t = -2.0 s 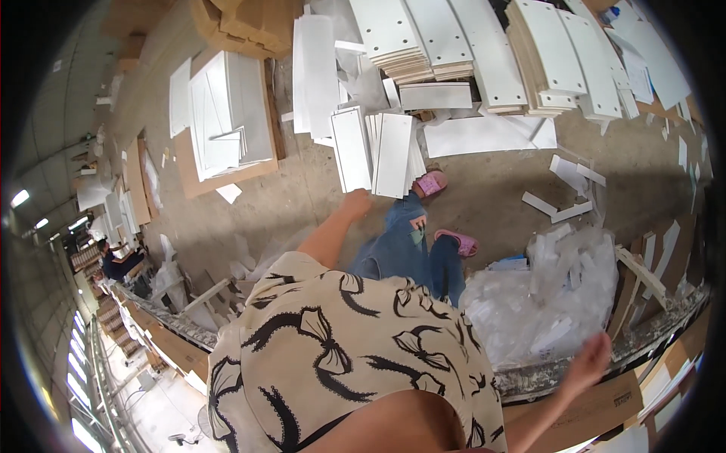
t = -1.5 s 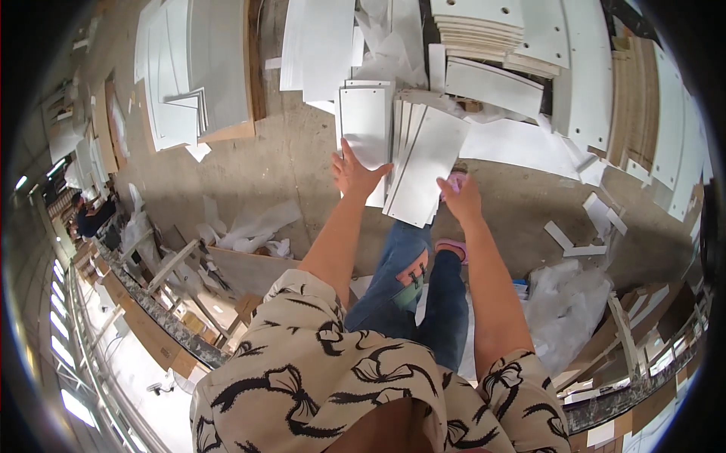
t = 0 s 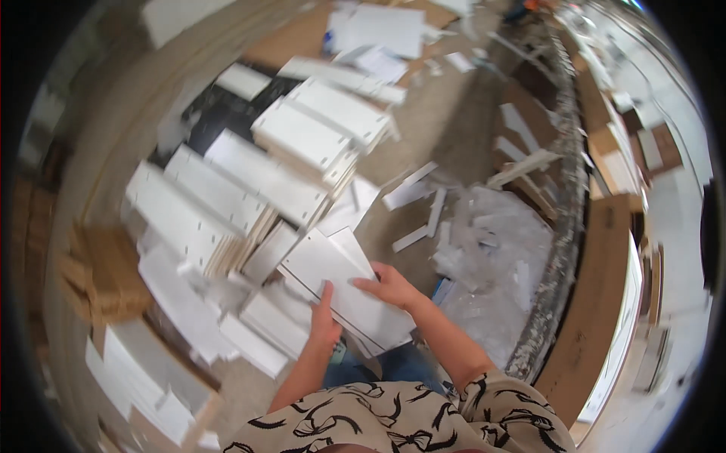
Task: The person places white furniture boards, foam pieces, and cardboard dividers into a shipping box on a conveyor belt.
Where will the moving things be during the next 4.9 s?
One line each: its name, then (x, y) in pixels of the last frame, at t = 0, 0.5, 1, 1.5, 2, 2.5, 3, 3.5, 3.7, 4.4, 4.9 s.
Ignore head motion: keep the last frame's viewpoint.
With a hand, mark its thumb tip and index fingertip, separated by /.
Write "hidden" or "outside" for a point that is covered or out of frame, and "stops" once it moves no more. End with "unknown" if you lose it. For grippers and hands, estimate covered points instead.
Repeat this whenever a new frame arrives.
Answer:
small white furniture boards: (346, 289) (596, 337) (592, 364) (594, 352) stops
left hand: (328, 285)/(338, 279) (580, 349)/(586, 324) (550, 313)/(548, 307) unknown
right hand: (359, 281)/(362, 276) (608, 353)/(595, 353) (602, 367)/(591, 372) (595, 354)/(590, 364) (627, 358)/(623, 352) (494, 279)/(495, 278) (483, 246)/(481, 250) (474, 278)/(476, 279) (470, 265)/(471, 264) (469, 268)/(471, 266) (492, 280)/(497, 284)

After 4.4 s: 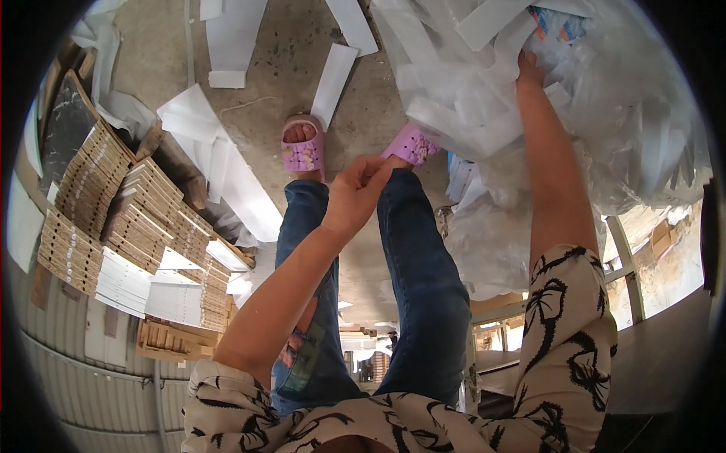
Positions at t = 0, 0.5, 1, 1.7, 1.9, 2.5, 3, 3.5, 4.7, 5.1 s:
long white foam strip: hidden (589, 149) (317, 264) (325, 242) (318, 247) outside hidden hidden hidden hidden
left hand: (386, 171)/(385, 165) (442, 194)/(439, 179) (313, 264)/(317, 260) (334, 249)/(333, 246) (325, 256)/(324, 251) outside unknown
right hand: (510, 65)/(515, 55) (567, 174)/(580, 182) (492, 256)/(489, 251) (492, 223)/(492, 216) (492, 270)/(493, 266) outside unknown

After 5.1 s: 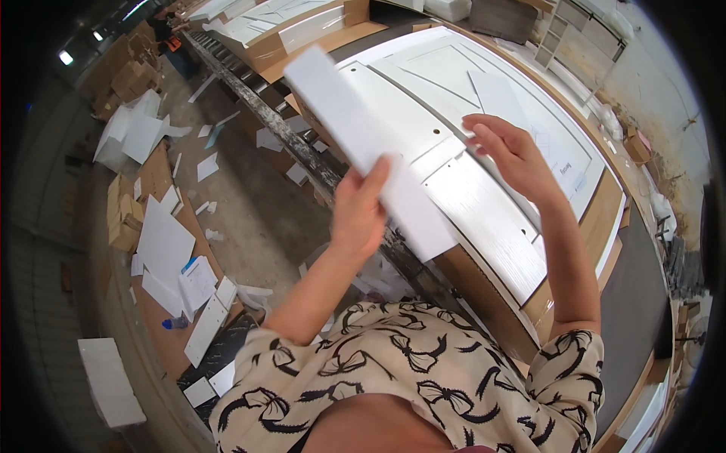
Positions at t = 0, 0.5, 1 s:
long white foam strip: (369, 153) (510, 190) (480, 180)
left hand: (381, 157)/(389, 149) (437, 185)/(435, 167) (427, 182)/(430, 162)
right hand: (473, 136)/(464, 122) (542, 205)/(533, 194) (517, 215)/(511, 207)

